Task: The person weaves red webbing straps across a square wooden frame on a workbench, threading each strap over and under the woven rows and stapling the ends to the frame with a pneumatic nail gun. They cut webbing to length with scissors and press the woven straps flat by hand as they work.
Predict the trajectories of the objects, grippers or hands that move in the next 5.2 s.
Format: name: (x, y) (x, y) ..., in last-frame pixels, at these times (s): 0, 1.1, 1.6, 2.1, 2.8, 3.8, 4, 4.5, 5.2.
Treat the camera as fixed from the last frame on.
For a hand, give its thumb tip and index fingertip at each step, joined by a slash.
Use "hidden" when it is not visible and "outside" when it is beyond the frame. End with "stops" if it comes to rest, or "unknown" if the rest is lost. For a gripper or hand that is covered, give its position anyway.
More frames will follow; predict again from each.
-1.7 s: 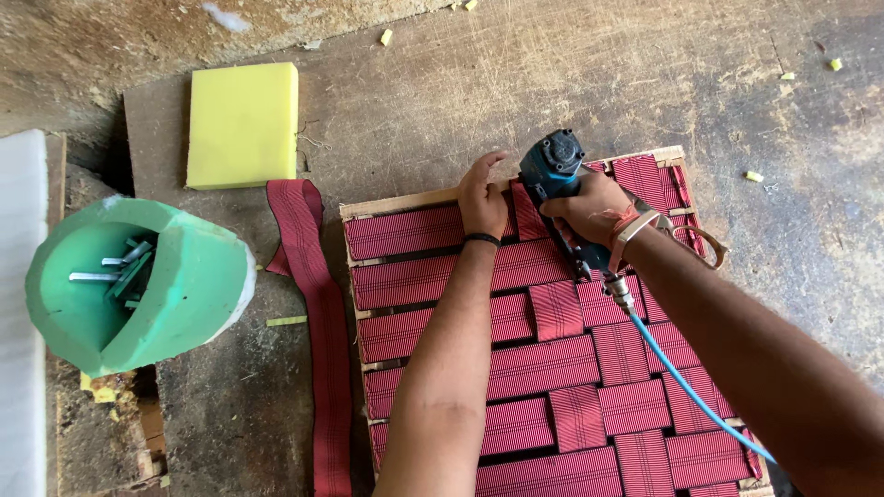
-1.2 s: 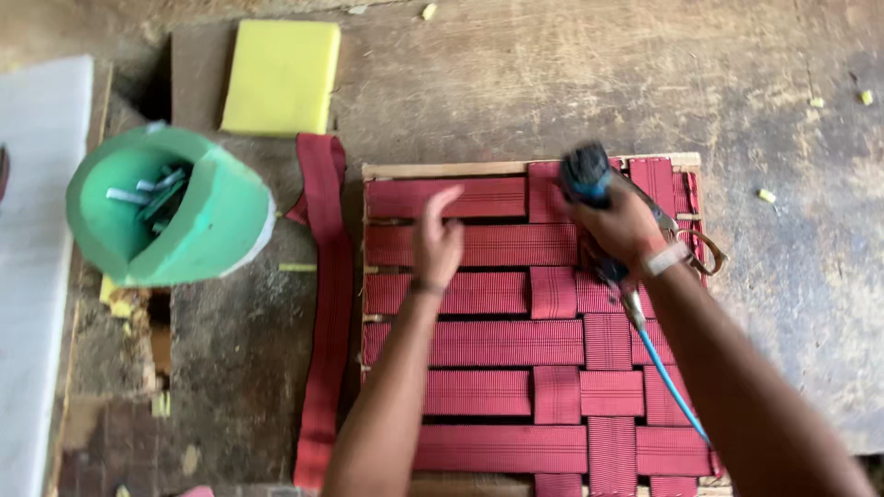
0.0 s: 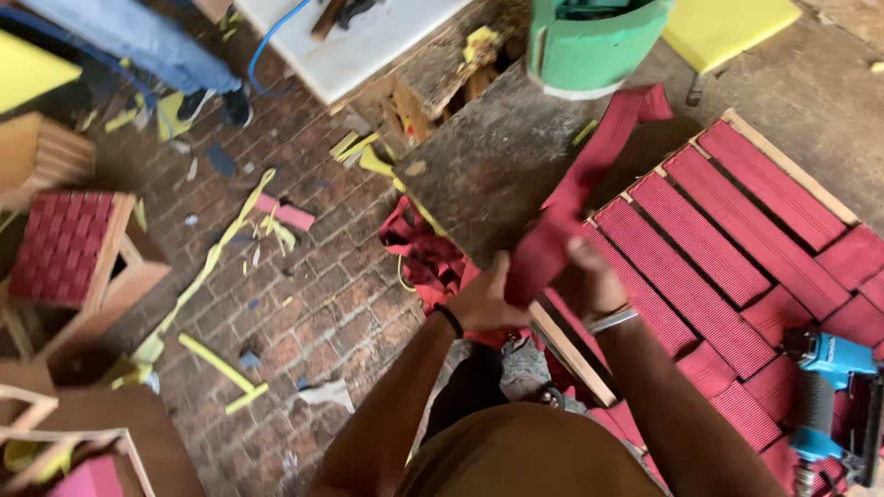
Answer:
red webbing strap: (559, 228) (572, 297) (630, 332) (561, 321) (646, 436) (589, 413) (588, 415) (590, 412) (584, 407)
left hand: (527, 321)/(512, 262) (582, 266)/(581, 226) (629, 321)/(640, 303) (561, 270)/(561, 258) (643, 355)/(648, 352) (636, 363)/(647, 376) (630, 359)/(638, 373) (651, 360)/(652, 359) (692, 306)/(698, 314)
right hand: (580, 243)/(551, 229) (574, 367)/(561, 341) (659, 326)/(653, 320) (579, 306)/(574, 300) (663, 435)/(668, 424) (623, 401)/(647, 415) (618, 400)/(644, 415) (625, 397)/(649, 397) (647, 323)/(685, 333)

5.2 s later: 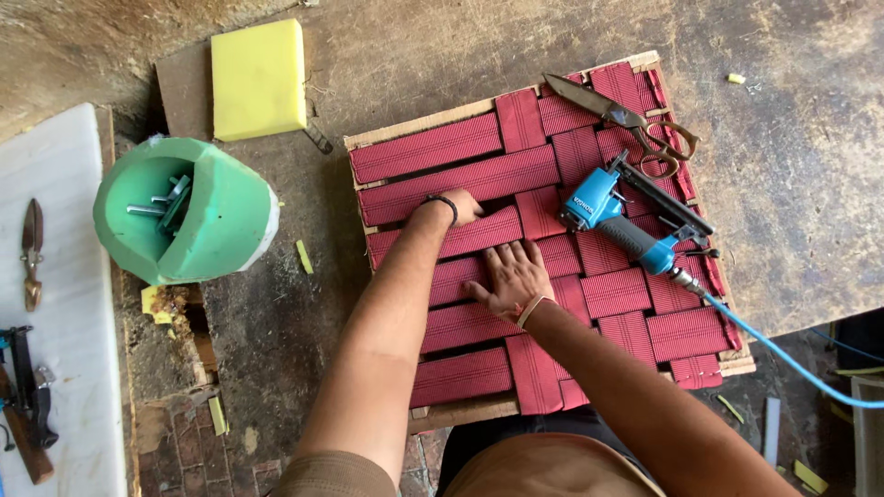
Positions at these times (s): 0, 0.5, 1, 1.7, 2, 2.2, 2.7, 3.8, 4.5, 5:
blue pneumatic nail gun: (628, 221) (628, 221) (628, 221) (628, 221) (628, 221) (628, 221) (628, 221) (608, 198) (527, 102) (500, 107)
red webbing strap: (528, 359) (526, 363) (506, 271) (506, 280) (503, 266) (505, 270) (506, 271) (519, 278) stops
left hand: (481, 217)/(491, 212) (478, 218)/(473, 223) (472, 138)/(465, 129) (456, 146)/(455, 148) (455, 102)/(456, 103) (462, 111)/(465, 110) (469, 129)/(465, 121) (480, 116)/(477, 118) (485, 112)/(482, 112) (456, 117)/(458, 84)
right hand: (467, 284)/(493, 248) (479, 280)/(489, 250) (455, 216)/(472, 163) (461, 206)/(471, 165) (488, 195)/(483, 186) (491, 157)/(488, 143) (482, 130)/(482, 115) (598, 236)/(617, 196) (517, 122)/(528, 131) (495, 129)/(509, 139)

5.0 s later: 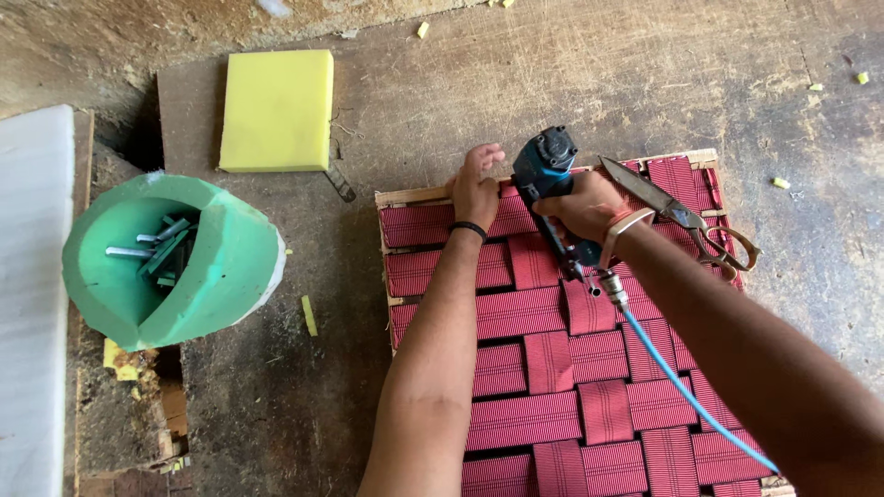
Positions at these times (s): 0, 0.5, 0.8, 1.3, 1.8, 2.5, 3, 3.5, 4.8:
blue pneumatic nail gun: (557, 196) (548, 199) (674, 298) (745, 384) (745, 384) (745, 384) (745, 384) (745, 384) (731, 345)
red webbing strap: (548, 362) (548, 362) (548, 362) (548, 362) (552, 474) outside stops
red webbing strap: (605, 410) (605, 410) (605, 410) (605, 410) outside outside outside (596, 474) (592, 459)
left hand: (487, 179)/(495, 147) (474, 177)/(470, 142) (506, 196)/(486, 160) (539, 392)/(536, 345) (544, 452)/(541, 439) (565, 430)/(603, 438) (586, 432)/(595, 441) (587, 439)/(584, 443) (588, 443)/(586, 431)
right hand: (539, 209)/(552, 221) (530, 215)/(544, 224) (662, 326)/(672, 286) (684, 467)/(682, 460) (591, 463)/(583, 451) outside outside (622, 461)/(599, 405) (694, 365)/(738, 307)

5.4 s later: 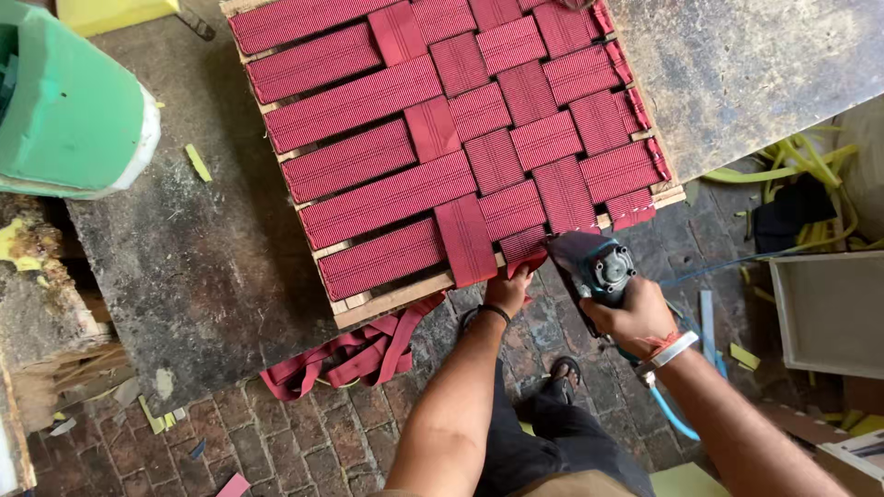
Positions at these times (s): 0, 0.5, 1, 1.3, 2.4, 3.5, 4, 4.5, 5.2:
blue pneumatic nail gun: (599, 273) (573, 285) (583, 286) (573, 290) (581, 148) (581, 148) (581, 148) (581, 148) (563, 213)
red webbing strap: (464, 239) (464, 239) (464, 239) (464, 239) (455, 237) (453, 200) (462, 232) (458, 227) (472, 226)
red webbing strap: (524, 251) (525, 247) (525, 247) (525, 246) (494, 262) stops
left hand: (530, 260)/(530, 262) (533, 259)/(538, 255) (535, 257)/(539, 255) (535, 256)/(540, 253) (442, 200)/(450, 208) (460, 191)/(476, 211) (484, 257)/(499, 279) (483, 262)/(489, 271) (503, 268)/(502, 269)
right hand: (587, 304)/(599, 305) (562, 320)/(579, 328) (571, 323)/(584, 331) (566, 324)/(579, 329) (467, 226)/(476, 241) (493, 234)/(478, 164) (501, 233)/(472, 159) (500, 237)/(476, 167) (565, 238)/(581, 204)

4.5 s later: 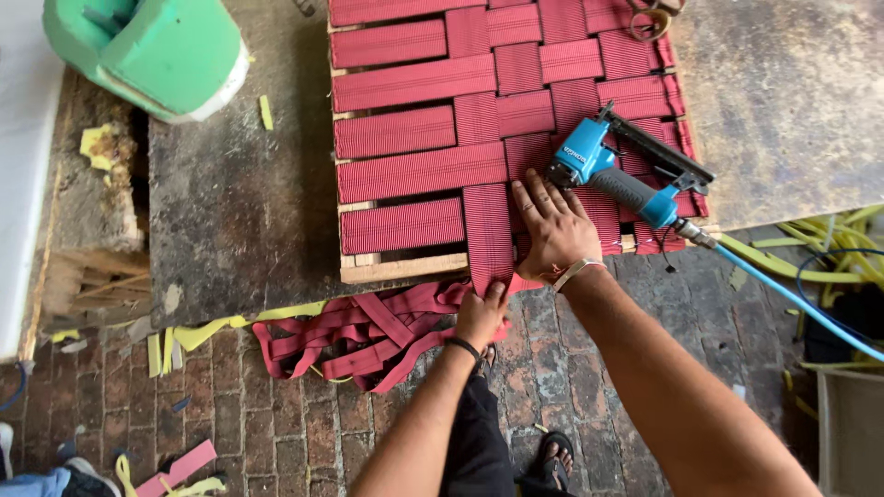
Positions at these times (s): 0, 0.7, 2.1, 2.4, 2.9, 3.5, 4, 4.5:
blue pneumatic nail gun: (624, 170) (594, 229) (559, 305) (557, 301) (610, 168) (531, 118) (540, 111) (541, 114)
red webbing strap: (488, 235) (509, 249) (520, 250) (518, 250) (497, 239) (433, 246) (435, 262) (435, 277)
left hand: (505, 284)/(509, 296) (524, 295)/(523, 297) (529, 296)/(527, 311) (530, 296)/(531, 305) (511, 275)/(518, 287) (455, 293)/(427, 299) (479, 321)/(424, 327) (484, 330)/(427, 338)
right hand: (527, 255)/(518, 180) (593, 270)/(617, 241) (554, 348)/(569, 359) (559, 346)/(570, 342) (625, 219)/(626, 169) (535, 157)/(515, 119) (540, 148)/(503, 101) (547, 143)/(502, 115)

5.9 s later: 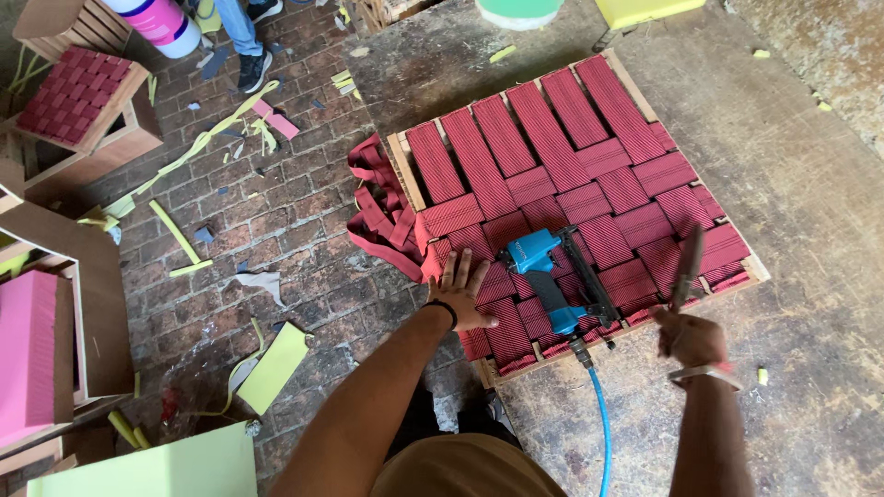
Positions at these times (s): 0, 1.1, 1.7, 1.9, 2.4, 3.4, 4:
large brass-handled scissors: (681, 290) (468, 275) (465, 269) (468, 271) (465, 271) (472, 281) (472, 275)
red webbing strap: (445, 221) (445, 221) (445, 221) (445, 221) (442, 232) (437, 240) (437, 240)
red webbing strap: (437, 260) (428, 256) (415, 272) (416, 270) (427, 261) (418, 268) (433, 269)
left hand: (498, 325)/(486, 261) (470, 277)/(457, 248) (473, 272)/(465, 261) (466, 275)/(456, 269) (444, 271)/(448, 267) (463, 295)/(453, 283) (440, 305)/(423, 288)
right hand: (648, 311)/(653, 325) (494, 305)/(505, 319) (500, 306)/(510, 316) (501, 307)/(511, 318) (497, 303)/(507, 311) (496, 325)/(507, 335) (476, 319)/(483, 330)

